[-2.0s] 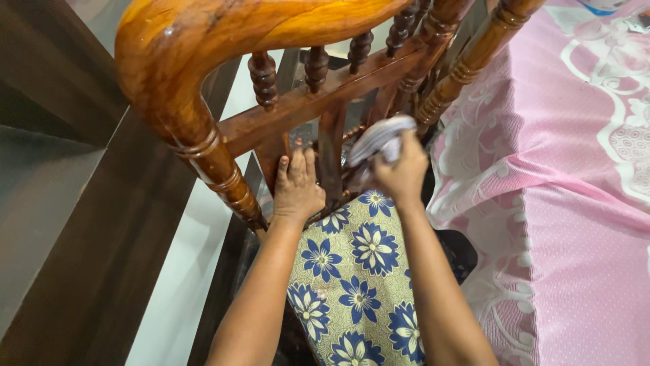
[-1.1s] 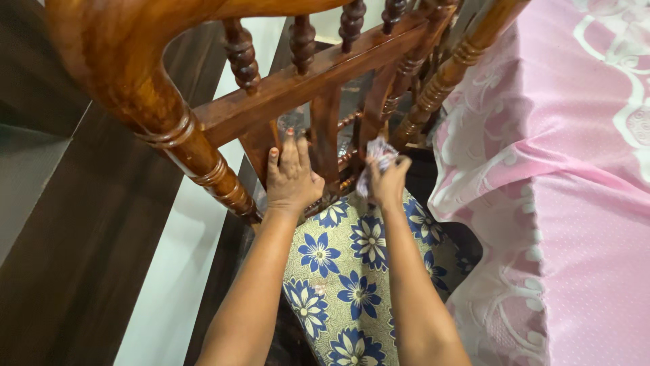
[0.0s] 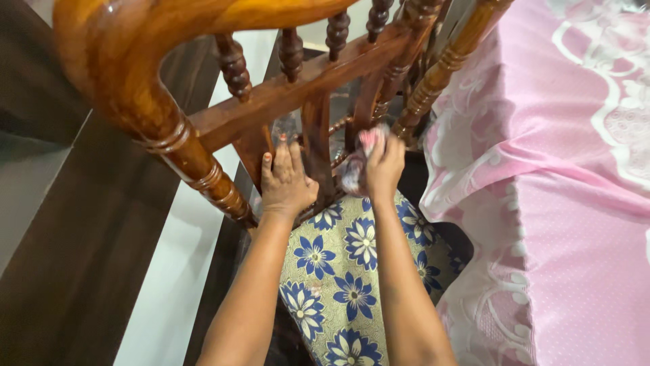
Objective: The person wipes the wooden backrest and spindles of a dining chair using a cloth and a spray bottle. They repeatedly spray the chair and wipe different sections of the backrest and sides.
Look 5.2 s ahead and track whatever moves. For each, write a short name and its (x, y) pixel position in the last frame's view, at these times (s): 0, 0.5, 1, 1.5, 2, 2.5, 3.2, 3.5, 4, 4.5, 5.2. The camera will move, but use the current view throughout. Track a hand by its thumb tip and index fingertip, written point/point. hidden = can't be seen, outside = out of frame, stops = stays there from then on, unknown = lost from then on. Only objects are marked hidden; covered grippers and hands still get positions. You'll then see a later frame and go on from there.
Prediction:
pink and white checked cloth: (362, 158) (356, 146) (340, 176) (328, 117) (334, 147) outside outside outside outside (196, 68) (277, 86)
wooden dining chair with floral seat: (318, 158) (317, 163) (320, 158) (317, 158) (321, 160) (320, 171) (293, 159) (281, 185) (244, 178) (244, 178) (287, 151)
left hand: (307, 177)/(292, 142) (308, 179)/(293, 145) (308, 183)/(291, 142) (306, 169)/(295, 133) (314, 186)/(294, 129) outside outside outside (26, 34)/(87, 5) (2, 40)/(66, 31) (192, 16)/outside
right hand: (379, 140)/(386, 131) (348, 155)/(369, 138) (344, 180)/(353, 155) (321, 136)/(339, 109) (324, 168)/(336, 143) outside outside outside outside (162, 126)/(129, 103) (284, 42)/(305, 43)

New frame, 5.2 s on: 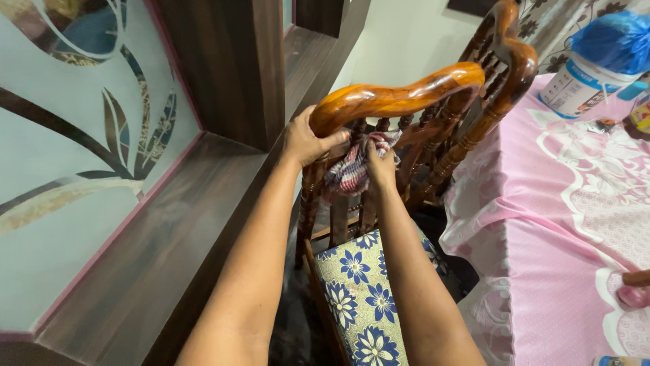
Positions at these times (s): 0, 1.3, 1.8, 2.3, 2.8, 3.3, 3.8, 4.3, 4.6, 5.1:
pink and white checked cloth: (357, 165) (373, 178) (381, 172) (379, 192) (509, 176) (576, 225) outside outside (634, 332) (503, 169)
clear spray bottle with white trigger: (628, 362) (628, 362) (628, 362) (628, 362) (628, 362) (628, 362) (628, 362) outside (622, 365) (594, 277)
wooden dining chair with floral seat: (366, 208) (369, 228) (369, 231) (360, 232) (373, 241) stops
left hand: (346, 136)/(326, 109) (374, 162)/(345, 149) (390, 174)/(361, 163) (391, 168)/(355, 145) (536, 162)/(493, 139) (580, 219)/(561, 190) outside outside outside/(631, 261) (517, 140)/(499, 114)
right hand: (371, 141)/(379, 142) (377, 160)/(381, 153) (381, 165)/(387, 159) (384, 175)/(395, 171) (512, 164)/(540, 155) (577, 238)/(609, 199) outside outside outside outside

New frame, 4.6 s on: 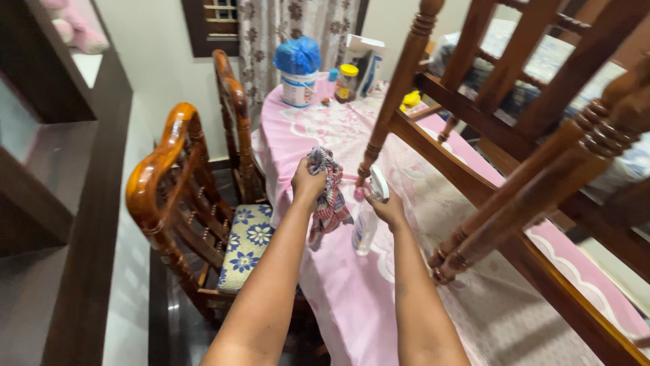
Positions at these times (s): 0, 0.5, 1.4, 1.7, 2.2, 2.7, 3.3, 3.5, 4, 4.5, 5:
pink and white checked cloth: (328, 193) (235, 140) (217, 105) (221, 97) (212, 75) (201, 65) (213, 69) (222, 73) (239, 72) (246, 81) (240, 79)
clear spray bottle with white trigger: (369, 216) (326, 176) (293, 139) (287, 125) (280, 102) (274, 89) (283, 96) (286, 100) (300, 108) (313, 98) (324, 114)
left hand: (325, 173)/(313, 160) (230, 120)/(214, 108) (206, 88)/(194, 83) (209, 79)/(198, 72) (200, 57)/(190, 51) (192, 49)/(182, 43) (204, 53)/(194, 48) (214, 55)/(203, 50) (235, 62)/(225, 54) (243, 70)/(233, 62) (236, 66)/(225, 60)
right hand: (364, 194)/(373, 182) (312, 136)/(319, 120) (269, 99)/(269, 101) (266, 82)/(266, 84) (260, 60)/(261, 64) (255, 50)/(255, 57) (263, 63)/(263, 66) (266, 69)/(267, 73) (283, 81)/(282, 81) (302, 87)/(313, 76) (322, 116)/(342, 111)

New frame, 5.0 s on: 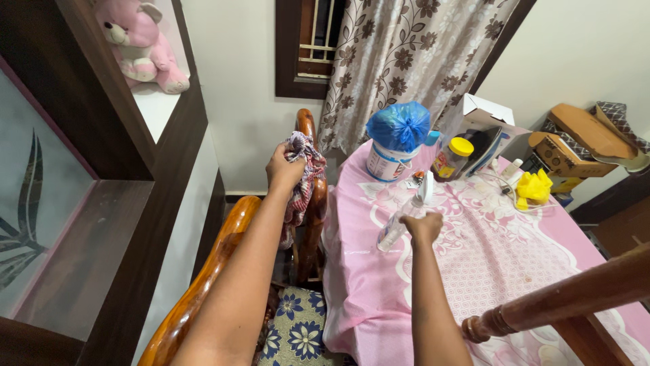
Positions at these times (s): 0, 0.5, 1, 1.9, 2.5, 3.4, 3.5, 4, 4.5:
pink and white checked cloth: (306, 173) (319, 157) (299, 183) (303, 144) (282, 116) (314, 160) (320, 170) (316, 217) (303, 187)
left hand: (303, 158)/(292, 145) (322, 144)/(318, 134) (267, 157)/(292, 172) (288, 139)/(307, 146) (313, 161)/(291, 142) (313, 148)/(281, 133) (308, 157)/(282, 147) (309, 176)/(292, 171) (295, 209)/(306, 205)
right hand: (401, 217)/(430, 216) (320, 166)/(325, 125) (299, 210)/(297, 186) (307, 160)/(301, 154) (288, 123)/(285, 110) (316, 174)/(311, 166) (318, 182)/(318, 173) (311, 227)/(314, 207) (294, 205)/(305, 188)

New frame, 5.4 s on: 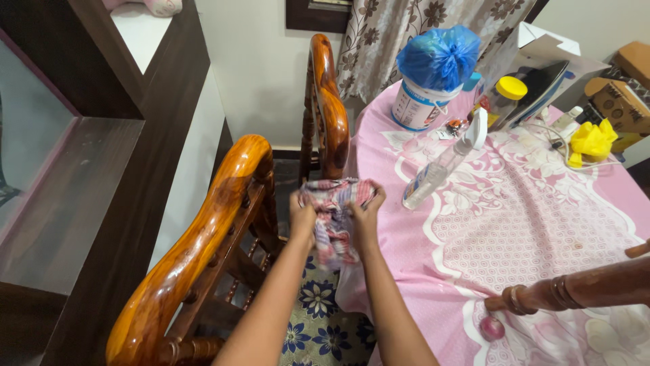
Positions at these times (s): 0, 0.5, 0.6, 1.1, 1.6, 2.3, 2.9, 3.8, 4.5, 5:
pink and white checked cloth: (334, 211) (339, 167) (337, 183) (320, 222) (361, 187) (350, 180) (347, 190) (341, 207) (337, 211) (349, 193)
wooden dining chair with spindle back: (327, 132) (327, 132) (327, 132) (327, 132) (327, 132) (327, 132) (327, 132) (327, 132) (324, 145) (334, 136)
left hand: (311, 195)/(308, 189) (332, 166)/(321, 151) (330, 179)/(318, 164) (321, 213)/(307, 210) (322, 174)/(317, 173) (342, 166)/(332, 146) (331, 180)/(327, 157) (324, 183)/(323, 163) (323, 184)/(321, 163) (359, 156)/(325, 123)
right hand: (346, 206)/(369, 184) (335, 170)/(352, 158) (331, 181)/(349, 172) (328, 215)/(339, 206) (348, 183)/(359, 174) (327, 178)/(352, 173) (355, 190)/(358, 173) (344, 209)/(355, 203) (348, 185)/(347, 184) (356, 166)/(348, 163)

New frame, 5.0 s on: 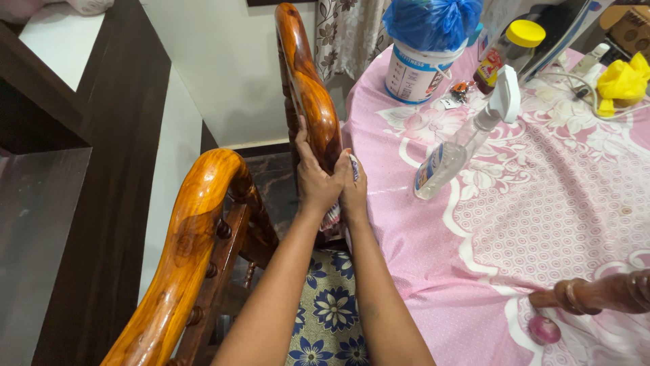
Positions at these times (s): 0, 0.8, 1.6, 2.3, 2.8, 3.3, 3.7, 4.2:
pink and white checked cloth: (343, 193) (292, 162) (300, 167) (287, 128) (296, 162) (289, 127) (284, 95) (287, 134)
wooden dining chair with spindle back: (313, 132) (293, 115) (286, 108) (285, 108) (284, 106) (275, 105) (271, 105) (275, 110)
left hand: (347, 152)/(299, 117) (290, 140)/(256, 99) (285, 146)/(235, 129) (285, 147)/(265, 143) (286, 148)/(264, 146) (288, 151)/(267, 150) (286, 152)/(264, 147) (287, 155)/(258, 143)
right hand: (347, 161)/(336, 158) (297, 156)/(302, 154) (304, 149)/(315, 142) (283, 145)/(276, 121) (308, 154)/(294, 138) (294, 134)/(289, 120) (280, 117)/(274, 100) (291, 157)/(280, 127)

